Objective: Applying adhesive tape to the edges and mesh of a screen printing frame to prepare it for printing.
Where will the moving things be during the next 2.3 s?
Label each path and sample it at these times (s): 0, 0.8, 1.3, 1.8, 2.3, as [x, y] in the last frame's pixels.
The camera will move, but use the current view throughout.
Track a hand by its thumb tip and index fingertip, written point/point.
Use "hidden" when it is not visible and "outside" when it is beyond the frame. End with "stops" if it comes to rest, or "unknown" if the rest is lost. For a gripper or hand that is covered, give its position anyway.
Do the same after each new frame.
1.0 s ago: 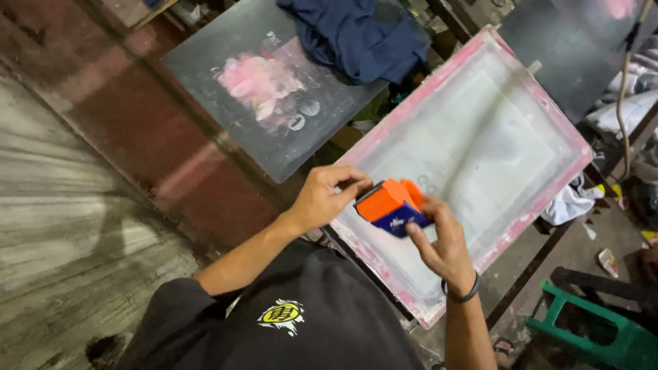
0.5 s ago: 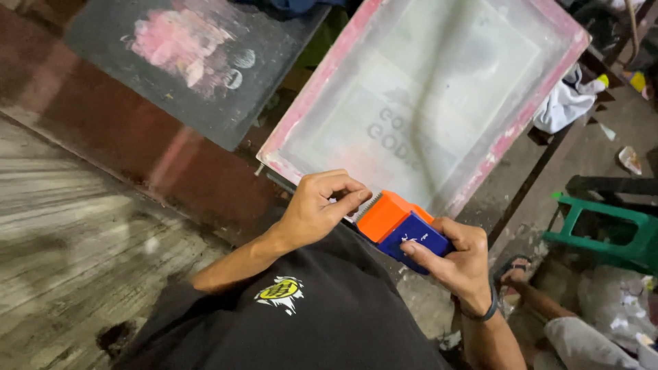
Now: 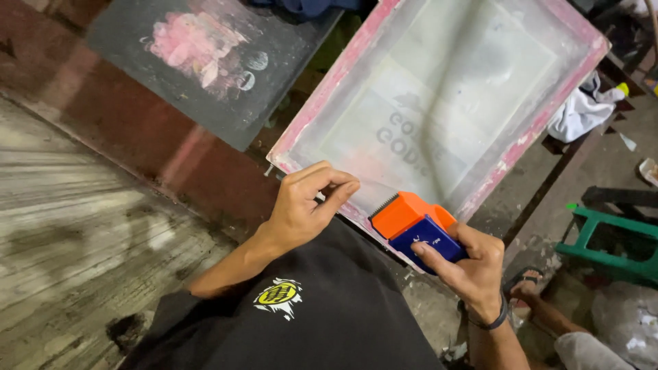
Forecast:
orange and blue tape dispenser: [416, 230] [237, 55] [242, 69] stops
strip of clear adhesive tape: [365, 200] [233, 147] [255, 121] [362, 143] [418, 174]
left hand: [356, 185]/[355, 188] [234, 142]/[236, 141] [234, 112]/[239, 111] [344, 142]/[359, 128] [399, 175]/[408, 130]
right hand: [417, 244]/[441, 249] [245, 89]/[253, 79] [304, 108]/[270, 103] [368, 144]/[369, 142] [432, 181]/[435, 179]

